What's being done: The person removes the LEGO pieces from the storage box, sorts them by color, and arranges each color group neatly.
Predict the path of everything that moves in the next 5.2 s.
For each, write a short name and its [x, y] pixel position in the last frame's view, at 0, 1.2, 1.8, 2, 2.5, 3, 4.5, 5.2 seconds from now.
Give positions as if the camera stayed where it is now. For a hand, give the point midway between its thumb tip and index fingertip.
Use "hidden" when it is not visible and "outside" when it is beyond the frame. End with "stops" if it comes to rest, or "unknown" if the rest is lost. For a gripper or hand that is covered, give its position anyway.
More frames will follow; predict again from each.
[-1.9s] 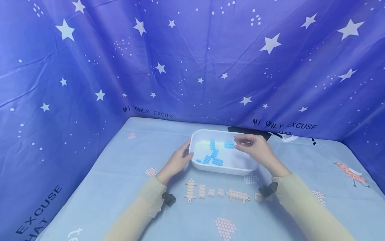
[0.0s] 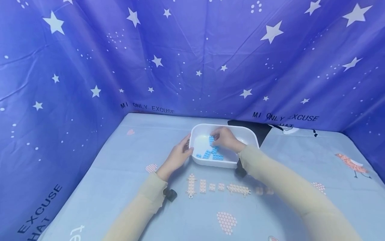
blue LEGO brick: [212, 140] [213, 134] [209, 144] [208, 151] [203, 179] [193, 204] [190, 215] [190, 215]
right hand: [214, 140] [215, 135] [212, 146] [210, 153] [205, 180] [193, 207] [190, 212] [213, 153]

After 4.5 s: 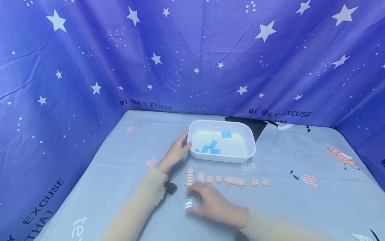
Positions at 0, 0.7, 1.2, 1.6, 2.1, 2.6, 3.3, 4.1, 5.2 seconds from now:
blue LEGO brick: [213, 144] [213, 144] [213, 144] [213, 144] [213, 143] [214, 143] [214, 142] [215, 136] [210, 154]
right hand: [189, 203] [210, 146] [215, 137] [215, 140] [214, 142] [215, 144] [215, 142] [217, 136] [211, 155]

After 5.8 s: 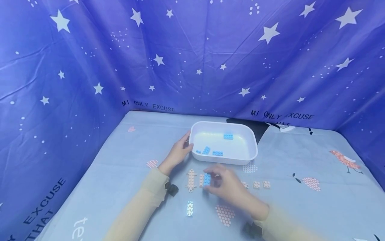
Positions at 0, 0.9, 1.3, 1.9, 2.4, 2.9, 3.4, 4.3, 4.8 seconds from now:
blue LEGO brick: [207, 179] [201, 202] [200, 205] stops
right hand: [207, 181] [200, 204] [199, 208] [199, 209] [201, 199] [208, 175] [224, 142] [231, 134] [230, 136]

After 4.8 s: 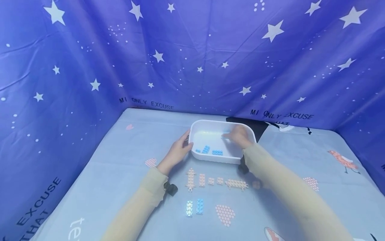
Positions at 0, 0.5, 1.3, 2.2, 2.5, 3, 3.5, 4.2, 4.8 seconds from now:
blue LEGO brick: [226, 136] [227, 138] [227, 136] [229, 149] [224, 165] [215, 195] [213, 203] stops
right hand: [230, 135] [231, 136] [231, 138] [230, 151] [225, 168] [215, 198] [214, 208] [213, 208] [217, 187]

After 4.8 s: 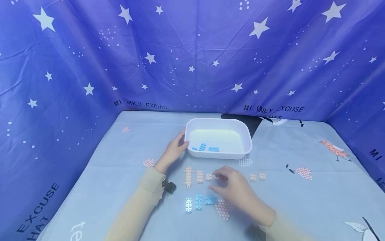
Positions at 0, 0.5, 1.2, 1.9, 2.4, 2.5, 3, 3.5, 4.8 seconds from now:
blue LEGO brick: [202, 147] [202, 147] [202, 147] [202, 147] [203, 147] [203, 147] [203, 146] [205, 144] [218, 142]
right hand: [213, 182] [213, 159] [210, 139] [206, 144] [205, 146] [205, 147] [204, 147] [205, 145] [220, 143]

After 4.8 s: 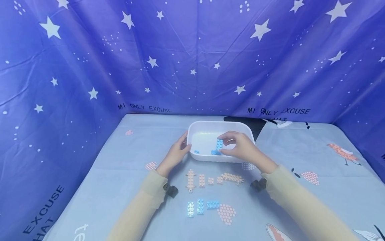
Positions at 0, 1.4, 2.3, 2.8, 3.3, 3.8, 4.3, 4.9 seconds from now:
blue LEGO brick: [220, 145] [228, 200] [228, 206] stops
right hand: [221, 146] [228, 203] [228, 207] [233, 178] [230, 149] [222, 151] stops

